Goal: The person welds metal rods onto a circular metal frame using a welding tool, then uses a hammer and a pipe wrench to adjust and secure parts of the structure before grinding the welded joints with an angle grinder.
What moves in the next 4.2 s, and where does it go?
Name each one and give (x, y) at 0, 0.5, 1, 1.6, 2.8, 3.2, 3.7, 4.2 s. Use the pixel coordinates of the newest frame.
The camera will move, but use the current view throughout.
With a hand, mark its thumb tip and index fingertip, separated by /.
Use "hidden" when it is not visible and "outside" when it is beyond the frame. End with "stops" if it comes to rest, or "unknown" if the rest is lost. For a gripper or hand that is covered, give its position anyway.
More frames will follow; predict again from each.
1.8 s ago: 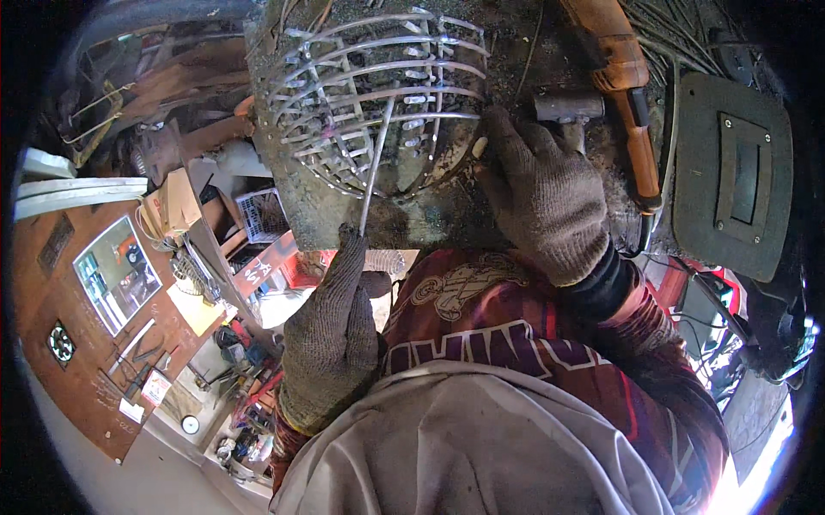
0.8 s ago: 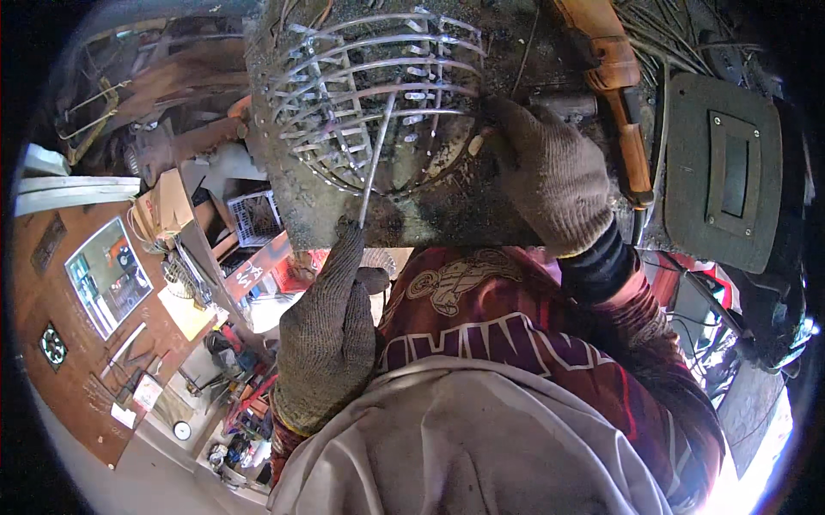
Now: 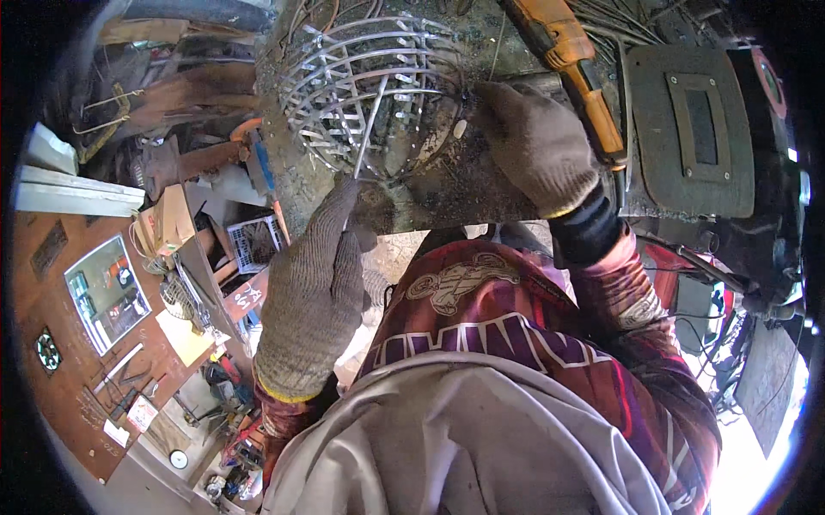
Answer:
welding electrode holder with electrode: hidden hidden (761, 256) (784, 335) (679, 104) (663, 100) (658, 99) (656, 104)
left hand: (349, 240)/(349, 185) (336, 221)/(340, 180) (316, 206)/(322, 159) (337, 204)/(338, 155) (357, 222)/(358, 168) (359, 230)/(353, 178) (356, 232)/(353, 180) (346, 254)/(349, 219)
right hand: (481, 117)/(483, 93) (634, 249)/(659, 237) (737, 283)/(740, 268) (787, 346)/(790, 326) (669, 168)/(695, 125) (655, 162)/(682, 121) (650, 160)/(673, 121) (644, 165)/(678, 130)

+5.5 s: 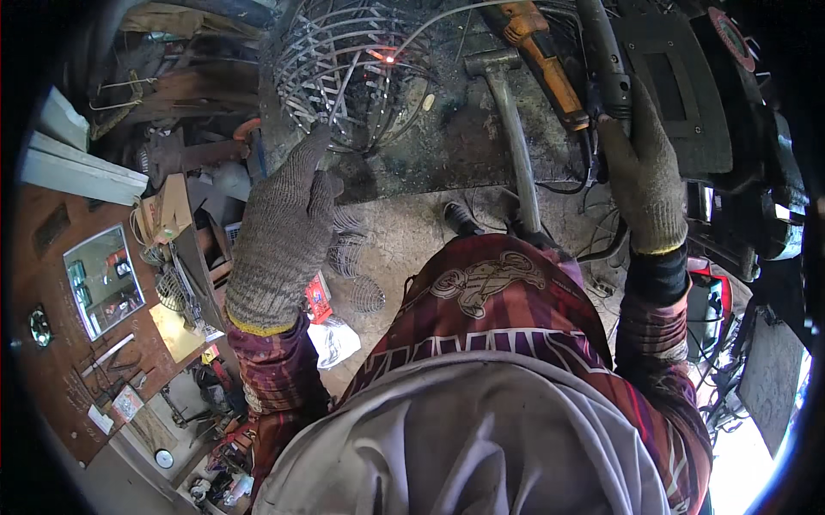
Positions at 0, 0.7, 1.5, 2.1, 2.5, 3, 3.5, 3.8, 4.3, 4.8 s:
short metal rod: (343, 88) (341, 88) (339, 88) (332, 102) (337, 89) (340, 88) (340, 88) (340, 88) (341, 88) (323, 108)
welding electrode holder with electrode: (610, 64) (599, 66) (606, 66) (597, 67) (621, 66) (603, 72) (601, 72) (602, 71) (613, 72) (647, 82)
left hand: (317, 198)/(322, 164) (318, 198)/(328, 157) (321, 180)/(329, 137) (309, 207)/(315, 163) (314, 180)/(323, 134) (323, 178)/(324, 133) (321, 179)/(322, 137) (318, 178)/(320, 139) (323, 176)/(325, 137) (291, 177)/(303, 138)
right hand: (604, 126)/(624, 88) (599, 128)/(625, 97) (599, 118)/(624, 82) (596, 127)/(629, 97) (606, 121)/(623, 86) (597, 127)/(622, 85) (595, 124)/(626, 88) (593, 123)/(626, 88) (603, 126)/(627, 91) (619, 133)/(656, 98)

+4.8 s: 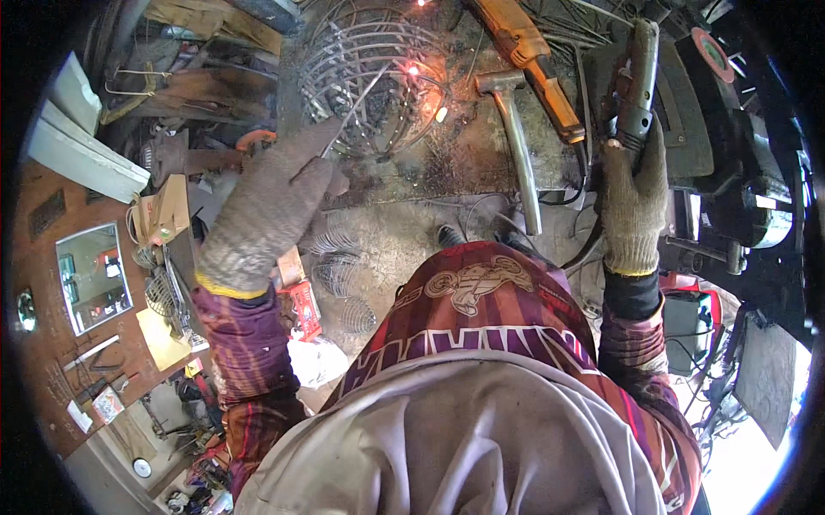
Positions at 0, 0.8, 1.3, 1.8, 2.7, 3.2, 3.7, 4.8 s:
short metal rod: (355, 107) (311, 122) (288, 131) (284, 152) (305, 101) (280, 111) (267, 120) (276, 116)
welding electrode holder with electrode: (637, 98) (272, 180) (256, 243) (265, 260) (262, 182) (254, 192) (252, 192) (251, 184)
metal-handled hammer: (516, 138) (516, 138) (516, 138) (514, 118) (534, 138) (536, 125) (510, 131) (502, 153)
left hand: (318, 167)/(331, 134) (361, 239)/(371, 210) (338, 244)/(334, 217) (316, 282)/(304, 232) (296, 203)/(295, 186) (286, 202)/(286, 177) (270, 204)/(281, 180) (270, 200)/(285, 179)
right hand: (613, 143)/(644, 112) (316, 267)/(339, 169) (323, 283)/(326, 213) (506, 142)/(531, 133) (518, 141)/(523, 130) (523, 133)/(528, 121) (502, 145)/(512, 125) (482, 161)/(503, 141)

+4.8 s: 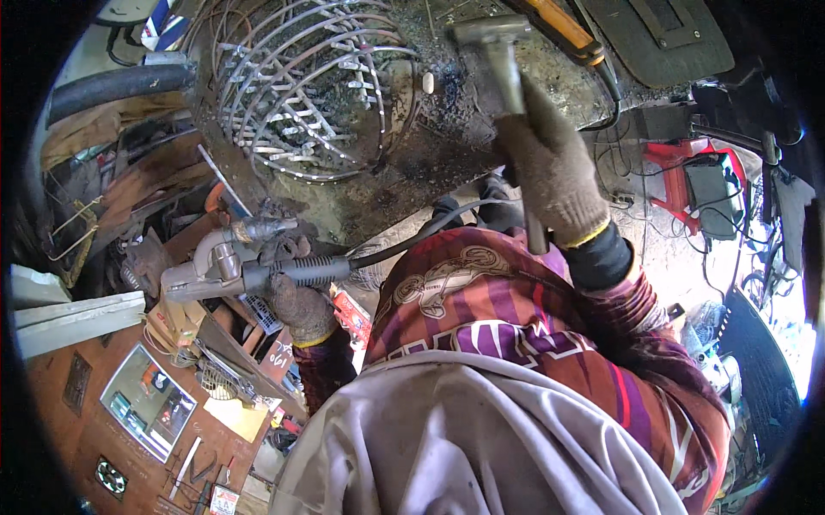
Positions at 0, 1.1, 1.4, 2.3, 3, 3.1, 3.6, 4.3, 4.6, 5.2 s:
short metal rod: (224, 182) (221, 185) (214, 191) (216, 208) (226, 225) (217, 224) (252, 226) (280, 229) (339, 170) (315, 150)
welding electrode holder with electrode: (242, 270) (240, 268) (243, 269) (245, 284) (258, 312) (250, 319) (250, 304) (250, 281) (230, 369) (189, 317)
metal-handled hammer: (513, 100) (531, 92) (522, 96) (514, 69) (522, 70) (533, 87) stops
left hand: (275, 279)/(274, 237) (273, 276)/(274, 244) (273, 277)/(269, 237) (271, 278)/(273, 252) (290, 308)/(279, 272) (287, 318)/(273, 275) (292, 341)/(273, 285) (291, 305)/(282, 274) (268, 393)/(252, 345) (201, 311)/(214, 297)
right hand: (499, 121)/(505, 84) (526, 123)/(529, 85) (529, 129)/(520, 86) (535, 102)/(523, 60) (528, 114)/(521, 55) (471, 177)/(458, 134) (298, 318)/(268, 288) (301, 308)/(296, 289) (336, 254)/(334, 242) (425, 262)/(420, 205)

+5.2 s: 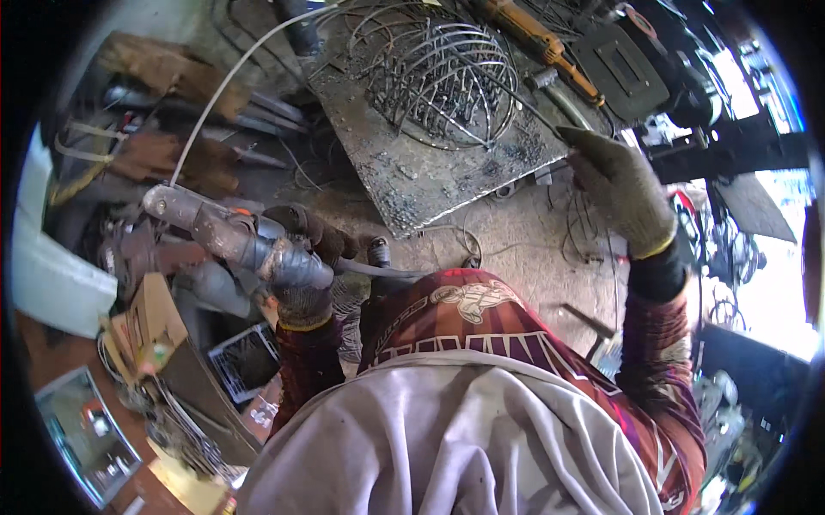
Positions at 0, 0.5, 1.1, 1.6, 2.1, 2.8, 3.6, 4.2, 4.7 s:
short metal rod: (508, 90) (476, 84) (473, 107) (466, 112) (464, 112) (463, 111) (457, 110) (463, 112) (467, 115)
welding electrode holder with electrode: (245, 242) (258, 167) (320, 151) (337, 131) (354, 142) (317, 141) (366, 129) (376, 124) (310, 141)
left hand: (272, 236)/(296, 226) (286, 172)/(305, 188) (340, 187)/(345, 162) (363, 154)/(385, 137) (336, 174)/(346, 174) (341, 167)/(353, 147) (366, 152)/(384, 148) (377, 153)/(398, 140) (341, 161)/(358, 145)
right hand: (573, 155)/(561, 133) (565, 119)/(544, 103) (523, 156)/(512, 137) (509, 170)/(500, 143) (510, 169)/(502, 147) (509, 170)/(502, 148) (503, 170)/(494, 146) (511, 170)/(502, 145) (509, 174)/(501, 149)

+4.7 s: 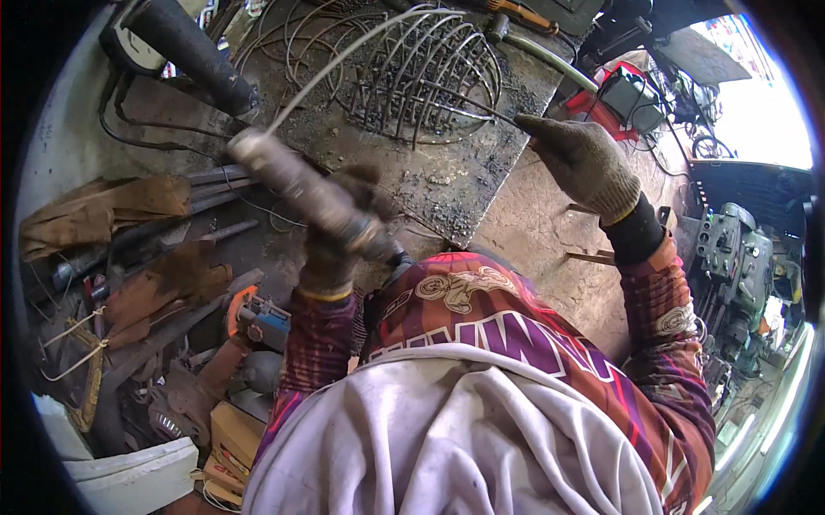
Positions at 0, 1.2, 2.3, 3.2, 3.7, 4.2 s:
welding electrode holder with electrode: (316, 200) (275, 292) (288, 277) (285, 278) (285, 275) (285, 270)
left hand: (365, 203)/(366, 177) (313, 284)/(301, 269) (321, 273)/(310, 263) (319, 274)/(313, 263) (323, 275)/(313, 264) (321, 271)/(322, 266)

